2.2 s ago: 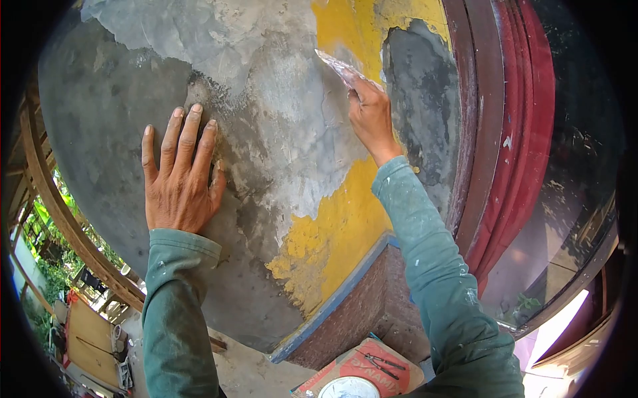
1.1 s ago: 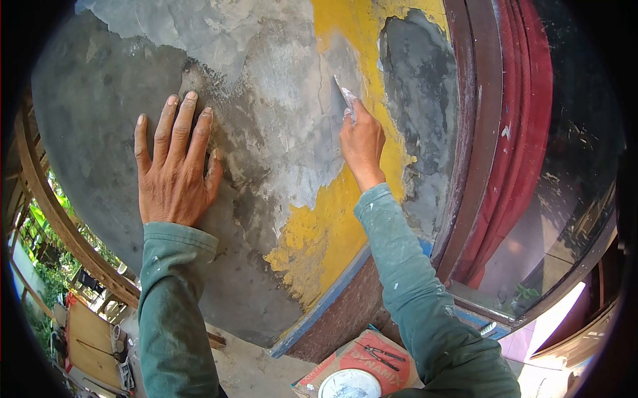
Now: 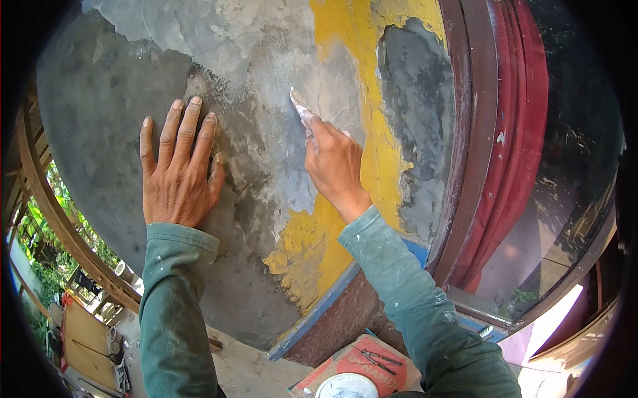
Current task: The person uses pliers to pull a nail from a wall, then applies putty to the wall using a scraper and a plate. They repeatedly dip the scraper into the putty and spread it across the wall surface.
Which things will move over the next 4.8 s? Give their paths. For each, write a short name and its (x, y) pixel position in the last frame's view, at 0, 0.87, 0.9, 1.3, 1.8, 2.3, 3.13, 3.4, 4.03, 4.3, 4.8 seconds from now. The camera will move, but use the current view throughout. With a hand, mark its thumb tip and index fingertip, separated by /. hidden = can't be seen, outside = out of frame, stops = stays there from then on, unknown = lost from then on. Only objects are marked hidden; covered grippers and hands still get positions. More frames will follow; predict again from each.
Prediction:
red putty-smeared scraper: (303, 109) (335, 134) (345, 120) (351, 118) (350, 118) (298, 146) (335, 106) (340, 135) (343, 101) (305, 107) (358, 166)
right hand: (318, 133)/(313, 113) (348, 156)/(339, 134) (356, 144)/(351, 122) (354, 128)/(357, 116) (346, 138)/(350, 120) (305, 168)/(303, 145) (348, 124)/(336, 116) (353, 157)/(341, 149) (359, 120)/(350, 106) (326, 127)/(315, 115) (364, 176)/(360, 162)

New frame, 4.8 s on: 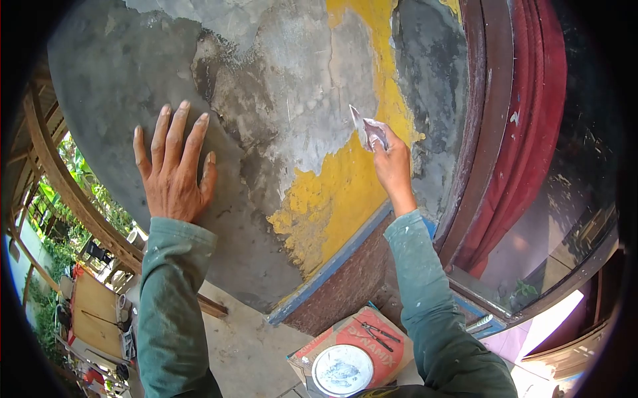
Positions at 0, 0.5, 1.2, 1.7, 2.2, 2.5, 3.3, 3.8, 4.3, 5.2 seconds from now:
red putty-smeared scraper: (367, 130) (326, 158) (206, 66) (212, 115) (223, 28) (193, 136) (239, 227) (343, 321) (349, 365) (337, 354)
round white putty plate: (343, 370) (343, 370) (343, 370) (343, 370) (343, 370) (343, 370) (343, 370) (343, 370) (343, 370) (329, 372)
left hand: (198, 157)/(202, 116) (176, 206)/(175, 177) (146, 208)/(128, 186) (150, 208)/(127, 182) (155, 204)/(134, 175) (157, 205)/(136, 174) (157, 202)/(134, 174) (181, 262)/(160, 249) (308, 395)/(305, 393) (327, 390)/(320, 389)
right hand: (372, 141)/(368, 126) (327, 163)/(327, 149) (211, 79)/(207, 57) (233, 146)/(217, 129) (238, 47)/(223, 29) (224, 161)/(202, 144) (265, 242)/(250, 221) (350, 321)/(347, 315) (350, 367)/(351, 361) (339, 359)/(340, 352)

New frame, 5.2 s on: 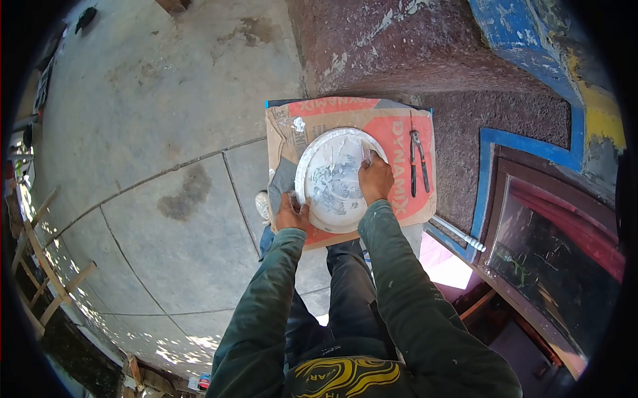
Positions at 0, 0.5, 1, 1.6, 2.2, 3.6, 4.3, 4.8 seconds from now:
red putty-smeared scraper: (366, 154) (358, 150) (362, 184) (481, 222) hidden hidden hidden hidden
round white putty plate: (339, 180) (340, 181) (344, 182) (410, 208) stops
left hand: (307, 204)/(294, 197) (309, 204)/(297, 198) (310, 200)/(296, 196) (280, 118)/(260, 89) unknown
right hand: (365, 164)/(371, 153) (360, 160)/(360, 144) (371, 186)/(365, 176) (503, 232)/(500, 208) unknown

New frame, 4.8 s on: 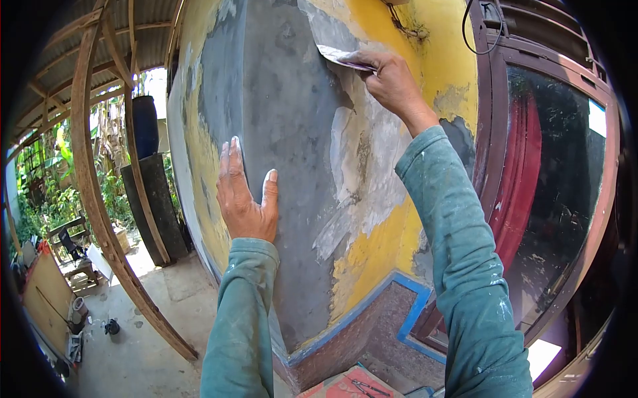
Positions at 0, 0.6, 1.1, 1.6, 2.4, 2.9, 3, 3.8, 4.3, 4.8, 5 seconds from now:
red putty-smeared scraper: (344, 58) (366, 185) (378, 108) (351, 221) (380, 132) (399, 125) (404, 100) (373, 59) (378, 192) (401, 120) (392, 173)
right hand: (369, 73)/(348, 57) (377, 205)/(371, 193) (390, 126)/(380, 110) (369, 235)/(358, 224) (384, 149)/(381, 135) (405, 138)/(399, 122) (408, 107)/(403, 94) (390, 72)/(377, 59) (391, 205)/(384, 193) (410, 131)/(403, 118) (398, 185)/(394, 172)

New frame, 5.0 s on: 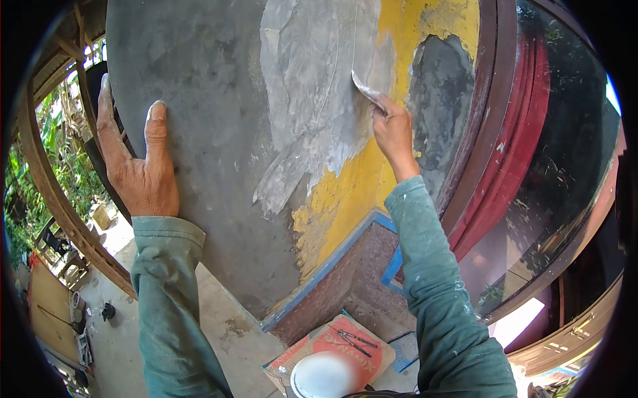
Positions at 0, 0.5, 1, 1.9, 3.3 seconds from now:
red putty-smeared scraper: (367, 93) (383, 139) (337, 197) (384, 155) (369, 152)
right hand: (375, 109)/(369, 92) (384, 143)/(383, 133) (347, 199)/(345, 182) (386, 162)/(386, 150) (370, 159)/(371, 148)

